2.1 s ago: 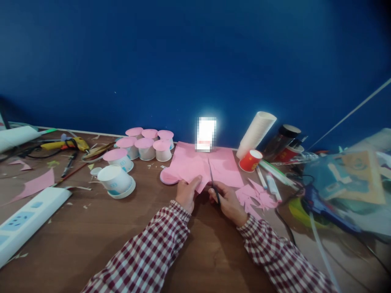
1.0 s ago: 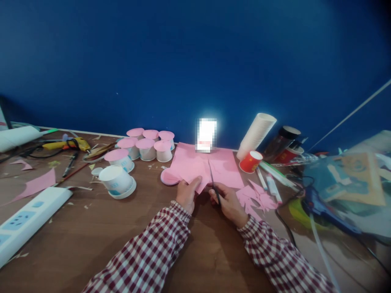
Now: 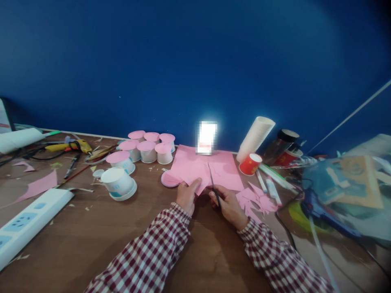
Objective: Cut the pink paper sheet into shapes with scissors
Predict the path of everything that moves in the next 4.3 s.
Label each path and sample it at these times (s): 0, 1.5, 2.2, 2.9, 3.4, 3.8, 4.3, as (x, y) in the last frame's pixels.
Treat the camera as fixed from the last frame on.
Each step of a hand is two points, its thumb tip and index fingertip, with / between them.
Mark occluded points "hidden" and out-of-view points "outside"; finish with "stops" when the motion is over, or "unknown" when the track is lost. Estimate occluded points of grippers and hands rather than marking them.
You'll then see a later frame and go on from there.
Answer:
black-handled scissors: (213, 186) (213, 186) (213, 187) (226, 178) (231, 178) (225, 179) (222, 178)
small pink paper piece: (195, 174) (195, 174) (195, 174) (203, 177) (212, 175) (204, 177) (203, 176)
left hand: (204, 178)/(201, 179) (203, 177)/(199, 180) (202, 176)/(199, 177) (208, 182)/(206, 180) (215, 185)/(213, 180) (213, 184)/(210, 182) (212, 185)/(209, 183)
right hand: (210, 193)/(206, 189) (210, 193)/(206, 190) (210, 194)/(206, 191) (216, 186)/(218, 177) (221, 181)/(225, 174) (214, 185)/(218, 175) (213, 185)/(216, 176)

